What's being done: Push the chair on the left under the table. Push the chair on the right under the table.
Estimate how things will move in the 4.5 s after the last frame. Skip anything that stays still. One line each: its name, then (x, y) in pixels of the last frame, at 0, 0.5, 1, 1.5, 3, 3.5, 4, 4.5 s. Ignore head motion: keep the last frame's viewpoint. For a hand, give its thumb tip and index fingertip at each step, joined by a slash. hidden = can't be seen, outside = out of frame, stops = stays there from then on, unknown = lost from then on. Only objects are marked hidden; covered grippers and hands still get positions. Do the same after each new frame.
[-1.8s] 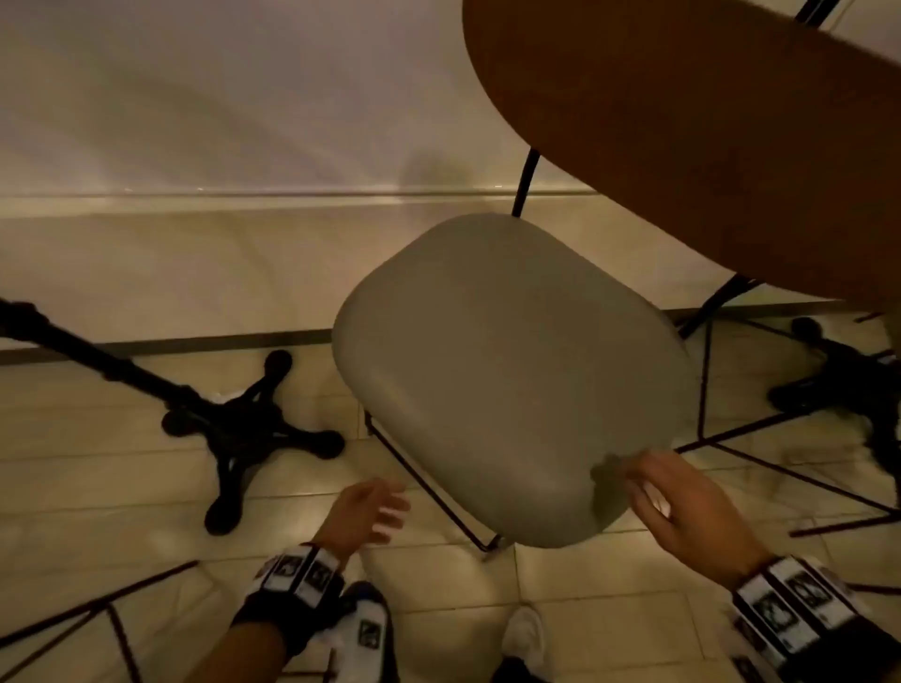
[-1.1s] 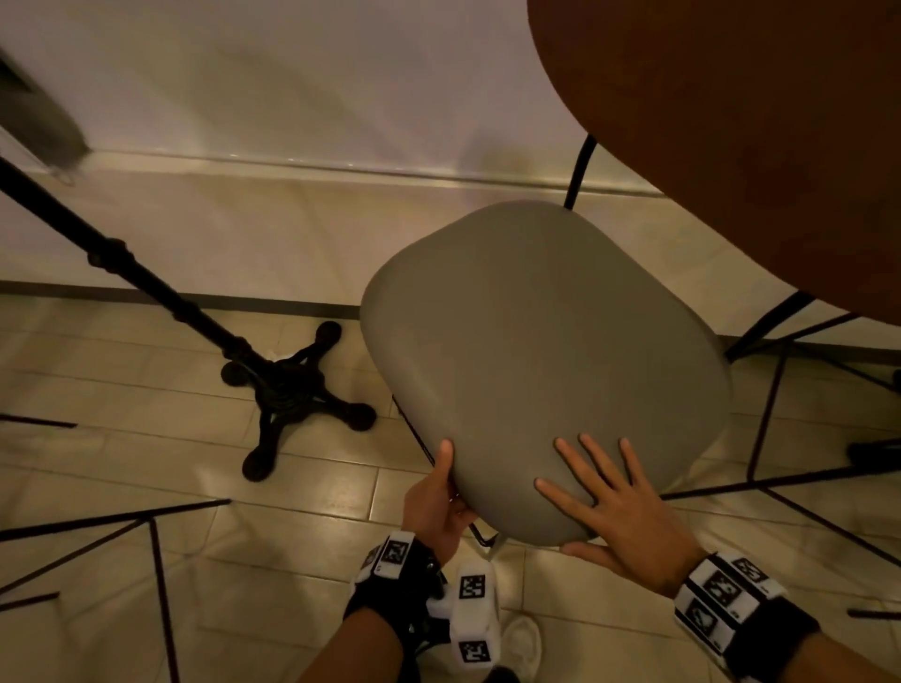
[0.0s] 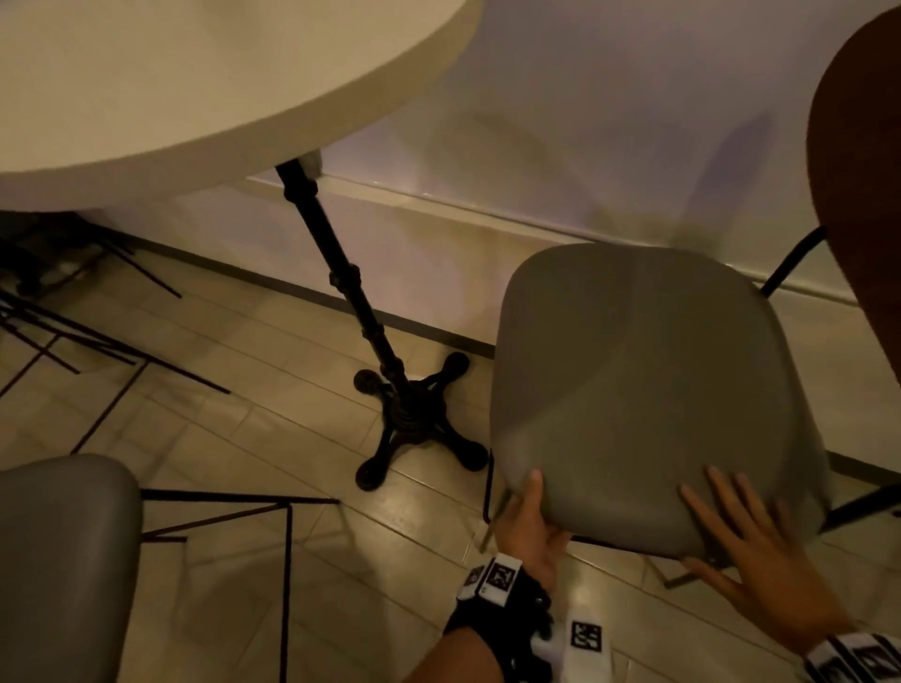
bar chair with grey seat and wooden back: (655, 394) (623, 375) (561, 341) (543, 349) (443, 360) stops
bar chair with grey seat and wooden back: (65, 566) (65, 566) (65, 566) (65, 566) (65, 566) (65, 566) (65, 566) outside
left hand: (545, 470)/(550, 482) (504, 433)/(508, 450) (433, 375)/(430, 395) (419, 389)/(421, 401) outside outside outside outside
right hand: (682, 555)/(683, 487) (632, 516)/(647, 474) (536, 456)/(560, 432) (516, 469)/(543, 440) unknown

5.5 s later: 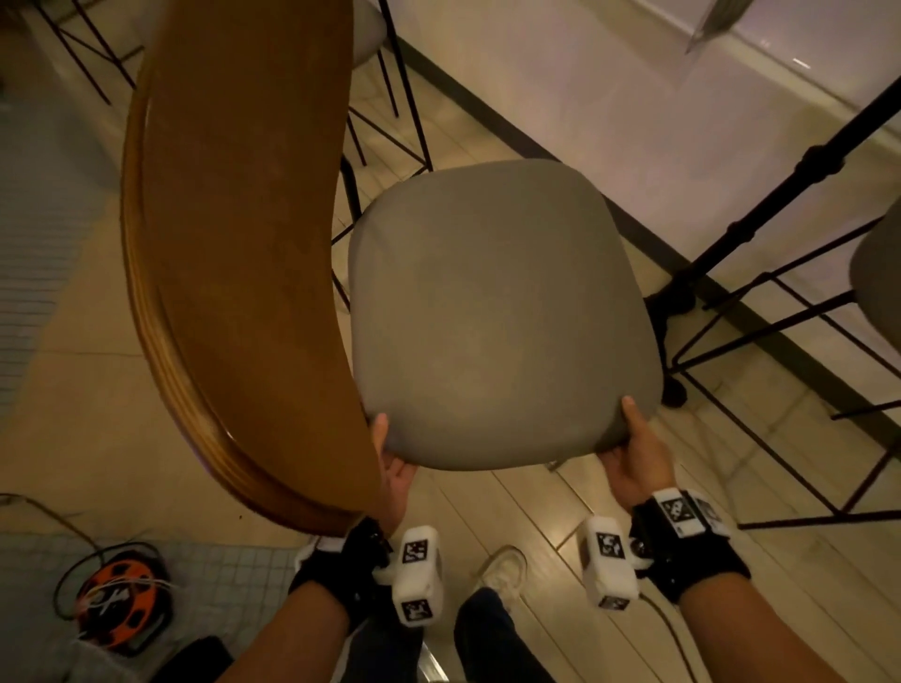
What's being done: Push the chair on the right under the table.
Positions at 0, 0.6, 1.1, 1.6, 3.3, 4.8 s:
bar chair with grey seat and wooden back: (500, 313) (507, 316) (608, 310) (674, 310) (626, 285) hidden
left hand: (387, 420)/(387, 416) (412, 419)/(413, 424) (535, 437)/(525, 442) (362, 457)/(378, 452) (501, 204)/(495, 98) unknown
right hand: (619, 397)/(613, 402) (620, 404)/(610, 412) (726, 351)/(705, 358) (791, 381)/(771, 370) outside unknown

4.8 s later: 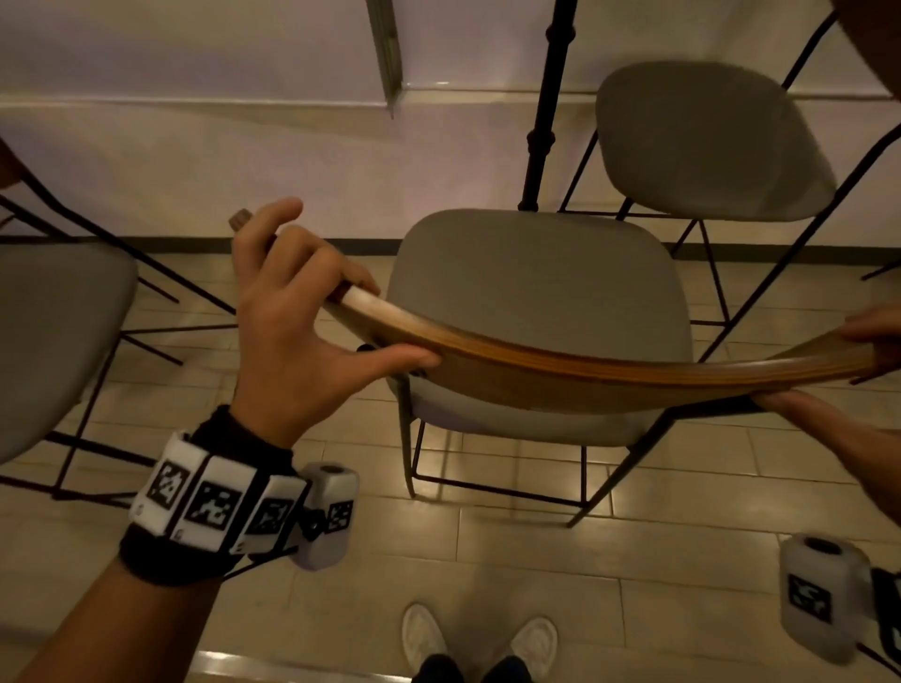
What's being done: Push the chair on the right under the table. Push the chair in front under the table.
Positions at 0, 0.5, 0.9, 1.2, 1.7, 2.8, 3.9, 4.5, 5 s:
bar chair with grey seat and wooden back: (54, 338) (54, 338) (54, 338) (54, 338) (48, 362) (125, 331) (126, 298) (162, 270) (220, 214)

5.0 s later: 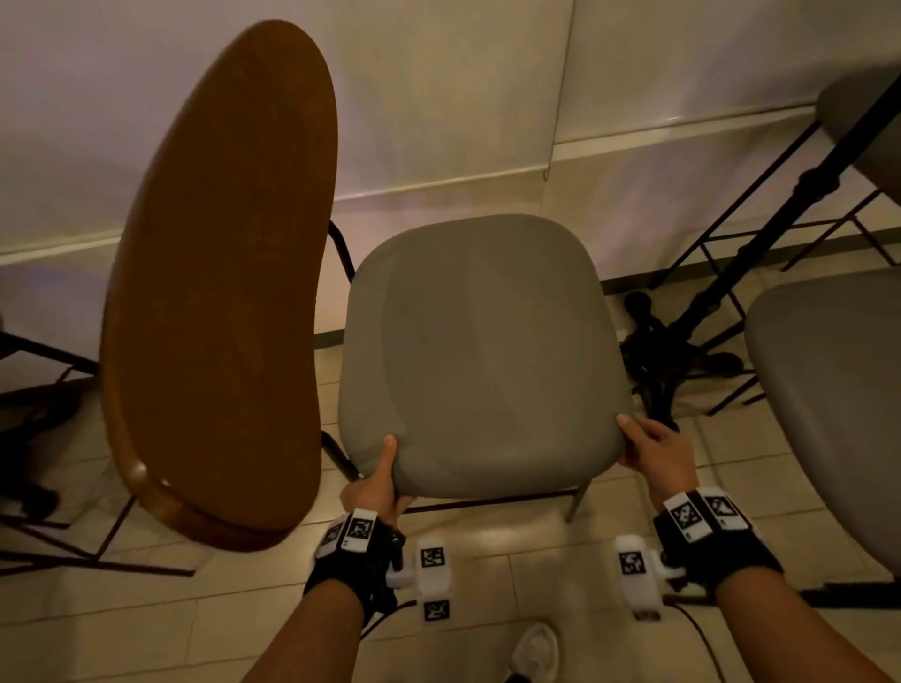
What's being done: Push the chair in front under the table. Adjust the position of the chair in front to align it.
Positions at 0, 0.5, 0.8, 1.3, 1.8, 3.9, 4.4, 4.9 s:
bar chair with grey seat and wooden back: (833, 401) (833, 401) (833, 401) (833, 401) (833, 401) (833, 401) outside outside
bar chair with grey seat and wooden back: (479, 355) (491, 337) (495, 329) (537, 278) (562, 235) stops
left hand: (401, 435)/(389, 464) (395, 412)/(400, 421) (413, 401)/(405, 421) (468, 343)/(453, 371) (502, 298)/(488, 325) unknown
right hand: (617, 415)/(618, 419) (600, 406)/(604, 408) (606, 392)/(605, 396) (646, 329)/(640, 337) (670, 271)/(667, 284) unknown

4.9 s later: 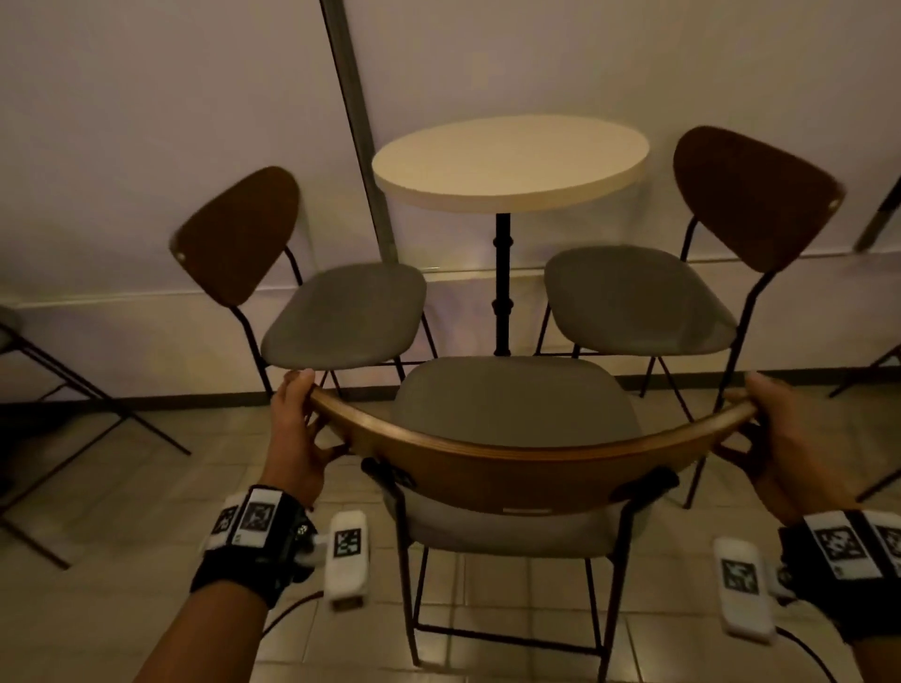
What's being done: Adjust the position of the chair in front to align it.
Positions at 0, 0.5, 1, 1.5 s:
left hand: (305, 368)/(310, 378) (314, 384)/(313, 387) unknown
right hand: (754, 381)/(733, 373) (766, 374)/(753, 372) unknown

